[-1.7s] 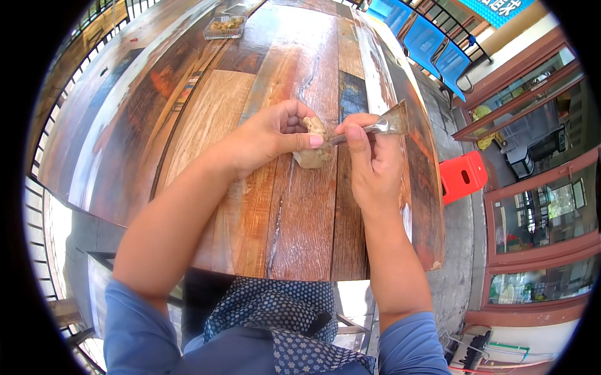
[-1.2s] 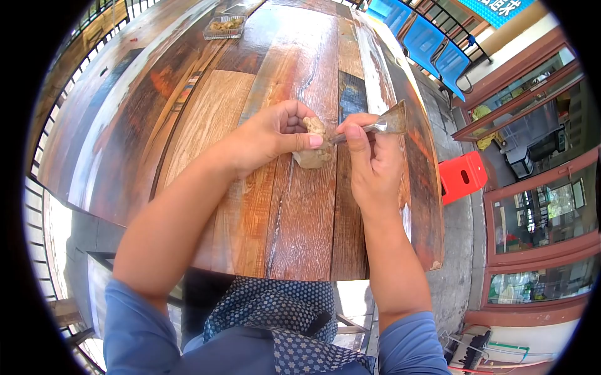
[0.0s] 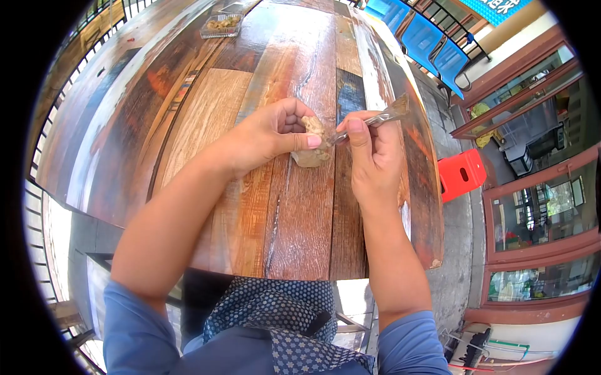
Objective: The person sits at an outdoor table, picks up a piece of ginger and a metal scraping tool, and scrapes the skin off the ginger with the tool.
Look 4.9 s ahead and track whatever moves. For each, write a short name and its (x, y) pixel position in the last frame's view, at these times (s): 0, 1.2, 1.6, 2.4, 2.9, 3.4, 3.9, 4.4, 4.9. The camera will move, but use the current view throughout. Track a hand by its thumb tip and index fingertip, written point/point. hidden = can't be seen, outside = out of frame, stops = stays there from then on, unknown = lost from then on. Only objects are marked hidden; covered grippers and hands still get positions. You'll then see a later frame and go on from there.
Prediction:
knobbly tan piece of ginger: (313, 143) (320, 195) (321, 177) (312, 150) stops
metal scraping tool with flared blade: (369, 123) (390, 119) (389, 119) (363, 122) (363, 130) (367, 128) (368, 125) stops
left hand: (317, 142)/(316, 123) (313, 199)/(330, 167) (312, 189)/(326, 160) (315, 148)/(315, 129) (319, 145)/(318, 128) (321, 147)/(320, 129) (317, 143)/(318, 129) (315, 143)/(316, 129) unknown
right hand: (349, 120)/(350, 121) (385, 111)/(375, 115) (385, 112)/(376, 116) (353, 121)/(347, 128) (363, 120)/(353, 129) (367, 117)/(354, 128) (363, 122)/(348, 127) stops

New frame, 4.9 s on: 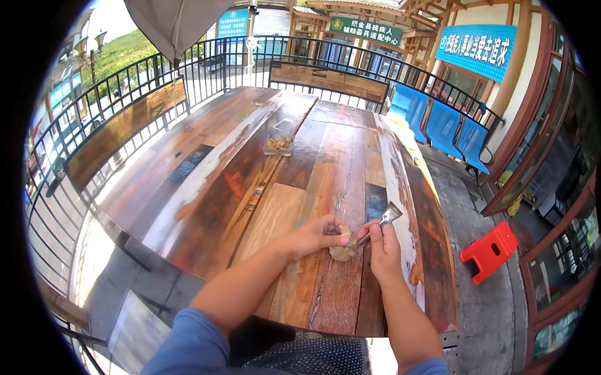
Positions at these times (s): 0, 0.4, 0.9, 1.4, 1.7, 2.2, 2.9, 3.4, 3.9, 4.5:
metal scraping tool with flared blade: (378, 225) (380, 223) (367, 252) (364, 253) (364, 253) (364, 253) (364, 253) (365, 240) (371, 222) (372, 229)
right hand: (373, 226)/(366, 228) (377, 224)/(367, 228) (369, 235)/(375, 238) (280, 374)/(280, 367) (271, 374)/(275, 363) outside/(279, 374) (301, 368)/(292, 355) (365, 246)/(370, 235) (370, 218)/(368, 221) (378, 224)/(370, 227)

